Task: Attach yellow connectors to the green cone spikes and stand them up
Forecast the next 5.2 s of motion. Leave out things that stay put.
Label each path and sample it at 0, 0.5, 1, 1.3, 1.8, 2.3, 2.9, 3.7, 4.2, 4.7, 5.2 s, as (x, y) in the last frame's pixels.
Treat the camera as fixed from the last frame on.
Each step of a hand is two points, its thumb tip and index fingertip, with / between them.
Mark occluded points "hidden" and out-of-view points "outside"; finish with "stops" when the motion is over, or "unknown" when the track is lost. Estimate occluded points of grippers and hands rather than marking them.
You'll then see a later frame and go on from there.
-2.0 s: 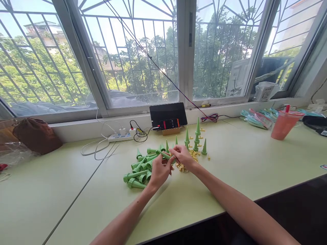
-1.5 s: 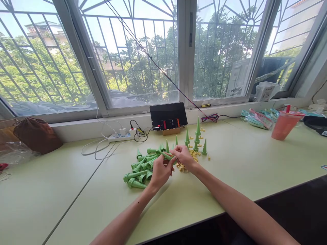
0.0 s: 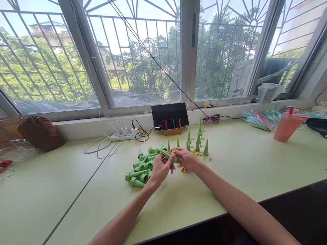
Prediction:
left hand: (177, 155)/(173, 157) (179, 157)/(173, 158) (179, 159)/(174, 159) (179, 160)/(175, 160) (180, 161)/(175, 162) (177, 155)/(173, 157) (177, 155)/(174, 158) (179, 158)/(174, 159) (178, 160)/(175, 160) (174, 153)/(172, 157) (171, 153)/(170, 154)
right hand: (172, 149)/(172, 153) (172, 148)/(175, 155) (170, 149)/(176, 155) (170, 152)/(176, 155) (173, 155)/(178, 156) (170, 149)/(174, 151) (171, 149)/(174, 154) (172, 149)/(176, 155) (170, 151)/(179, 155) (171, 147)/(175, 153) (173, 148)/(171, 151)

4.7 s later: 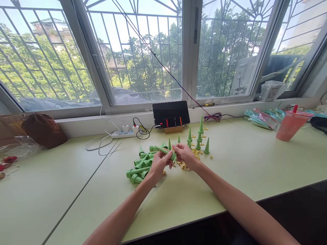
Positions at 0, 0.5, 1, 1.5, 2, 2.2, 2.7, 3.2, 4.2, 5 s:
green cone spike: (167, 152) (169, 154) (168, 153) (169, 154) (170, 155) (170, 156) (171, 156) (169, 150) stops
left hand: (175, 151)/(173, 154) (171, 151)/(171, 152) (174, 150)/(174, 154) (179, 154)/(174, 156) (179, 156)/(174, 157) (179, 156)/(174, 157) (178, 157)/(176, 159) (175, 152)/(172, 154) (177, 154)/(172, 144) (174, 154)/(173, 147)

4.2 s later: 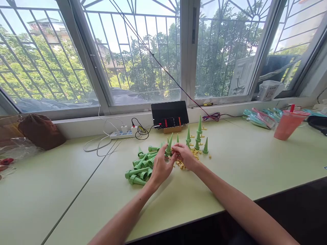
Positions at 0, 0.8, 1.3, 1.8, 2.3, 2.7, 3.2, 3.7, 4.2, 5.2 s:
left hand: (175, 154)/(171, 144) (172, 154)/(172, 147) (170, 156)/(171, 150) (170, 157)/(171, 153) stops
right hand: (171, 147)/(174, 149) (169, 151)/(170, 154) (167, 154)/(168, 155) (167, 156)/(168, 157) (166, 156)/(168, 156) (166, 156)/(168, 157) (166, 156)/(168, 157) (166, 155)/(168, 156) (168, 151)/(168, 155) (166, 154)/(169, 156)

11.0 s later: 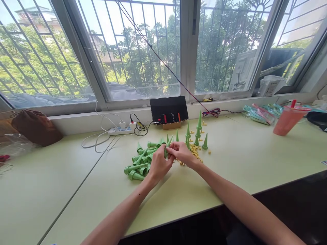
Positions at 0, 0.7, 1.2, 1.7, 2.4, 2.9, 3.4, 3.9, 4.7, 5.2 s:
green cone spike: (168, 146) (165, 145) (164, 144) (162, 142) (164, 144) stops
left hand: (171, 154)/(170, 151) (169, 151)/(168, 147) (171, 148)/(169, 146) (167, 150)/(165, 145) (169, 150)/(167, 145) (168, 151)/(167, 145) (168, 152)/(167, 145) (169, 151)/(168, 146) (168, 151)/(168, 147) (169, 151)/(168, 149)

